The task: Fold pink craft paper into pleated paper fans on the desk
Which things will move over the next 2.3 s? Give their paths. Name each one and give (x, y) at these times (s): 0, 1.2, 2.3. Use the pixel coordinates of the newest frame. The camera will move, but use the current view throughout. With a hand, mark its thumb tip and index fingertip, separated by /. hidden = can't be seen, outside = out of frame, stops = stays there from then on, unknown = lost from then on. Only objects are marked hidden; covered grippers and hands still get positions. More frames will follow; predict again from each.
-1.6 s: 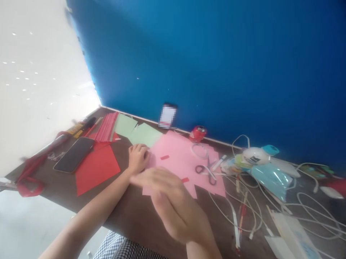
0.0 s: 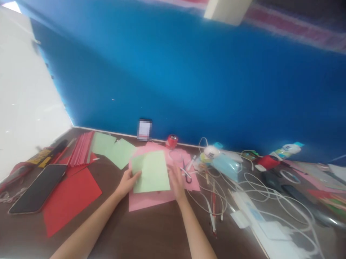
light green paper sheet: (151, 172) (151, 188) (151, 192)
left hand: (141, 171)/(143, 169) (142, 170)/(145, 171) (144, 169)/(146, 176)
right hand: (169, 172)/(170, 163) (164, 173)/(163, 171) (164, 175)/(162, 176)

